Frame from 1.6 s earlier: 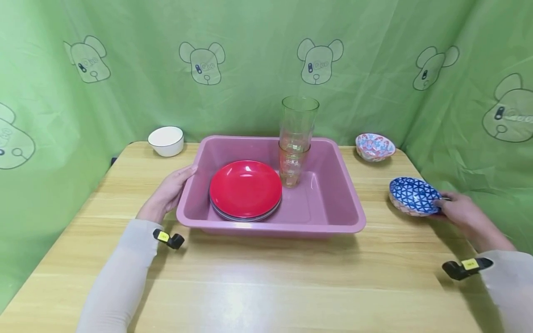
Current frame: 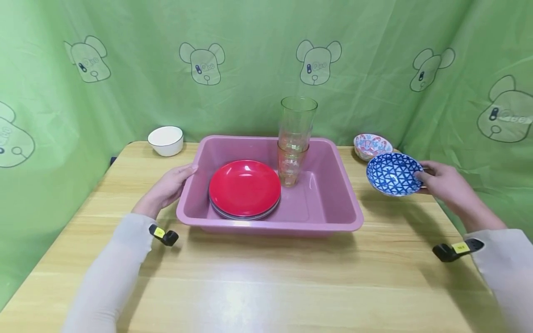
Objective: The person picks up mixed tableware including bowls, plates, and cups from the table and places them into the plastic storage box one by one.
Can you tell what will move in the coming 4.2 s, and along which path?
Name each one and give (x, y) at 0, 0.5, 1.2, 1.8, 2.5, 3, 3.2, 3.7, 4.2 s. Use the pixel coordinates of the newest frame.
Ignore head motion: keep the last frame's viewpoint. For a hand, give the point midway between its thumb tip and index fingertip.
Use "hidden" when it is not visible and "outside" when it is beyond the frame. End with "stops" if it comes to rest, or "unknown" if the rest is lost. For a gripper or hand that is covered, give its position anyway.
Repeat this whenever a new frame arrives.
blue patterned bowl: (395, 175) (385, 164) (368, 156) (347, 153) (323, 160) (309, 164) (303, 166) (297, 173) (298, 184)
left hand: (214, 167) (214, 168) (215, 148) (247, 136) (282, 139) (299, 147) (302, 153) (297, 163) (297, 175)
right hand: (424, 169) (414, 156) (396, 147) (374, 144) (349, 148) (333, 152) (327, 155) (322, 163) (321, 174)

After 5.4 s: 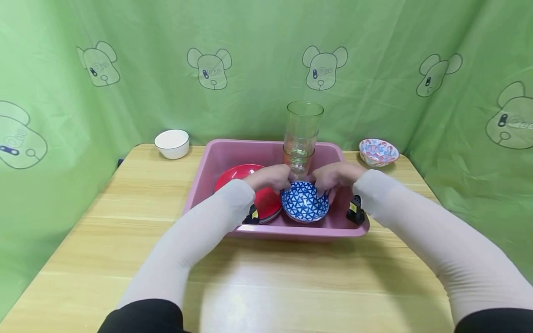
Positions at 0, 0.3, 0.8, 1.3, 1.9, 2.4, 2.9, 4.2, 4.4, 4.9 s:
left hand: (304, 187) (305, 190) (307, 194) (309, 192) (308, 186) (292, 174) (260, 163) (219, 165) stops
right hand: (326, 191) (328, 195) (329, 197) (331, 194) (333, 186) (334, 175) (347, 162) (379, 151) (383, 151) (392, 156)

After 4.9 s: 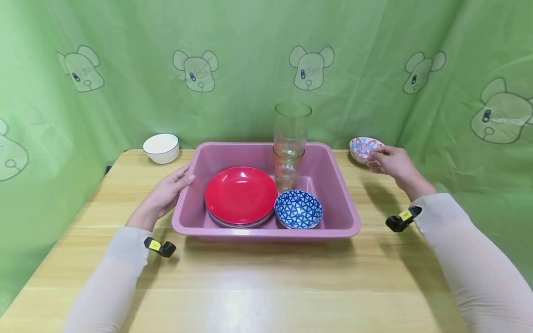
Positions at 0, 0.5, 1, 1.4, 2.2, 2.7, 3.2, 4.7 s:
pink and blue floral bowl: (366, 150) (366, 150) (366, 150) (366, 150) (365, 150) (366, 151) (364, 154) (366, 169)
right hand: (381, 154) (389, 154) (392, 153) (395, 153) (389, 153) (384, 159) (384, 163) (391, 174)

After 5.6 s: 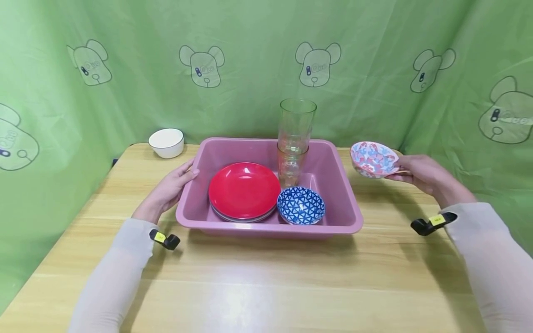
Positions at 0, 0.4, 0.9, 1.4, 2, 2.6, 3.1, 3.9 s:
pink and blue floral bowl: (375, 160) (371, 157) (363, 155) (353, 155) (338, 157) (324, 161) (313, 166) (301, 173)
left hand: (213, 164) (214, 164) (213, 163) (215, 152) (245, 140) (280, 142) (296, 150) (299, 164)
right hand: (401, 165) (397, 162) (390, 157) (383, 155) (368, 154) (354, 155) (342, 157) (329, 165)

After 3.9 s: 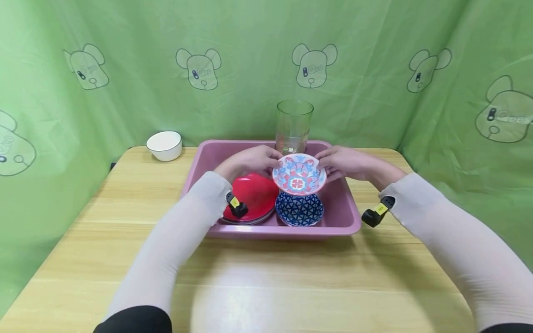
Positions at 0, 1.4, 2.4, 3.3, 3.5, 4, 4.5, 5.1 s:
pink and blue floral bowl: (299, 174) (299, 198) (298, 203) stops
left hand: (297, 166) (298, 185) (296, 191) (298, 188) (298, 187) (297, 181) (282, 167) (248, 155)
right hand: (326, 166) (326, 190) (325, 193) (325, 189) (327, 184) (333, 173) (344, 163) (351, 167)

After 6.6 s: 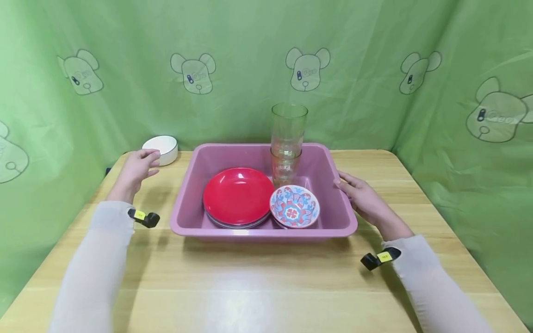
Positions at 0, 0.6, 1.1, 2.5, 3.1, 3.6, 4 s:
white bowl with dark rim: (161, 150) (161, 150) (161, 150) (163, 150) (163, 157) (162, 162) (162, 165)
left hand: (174, 151) (163, 155) (159, 153) (170, 157) (165, 165) (163, 168) (162, 172)

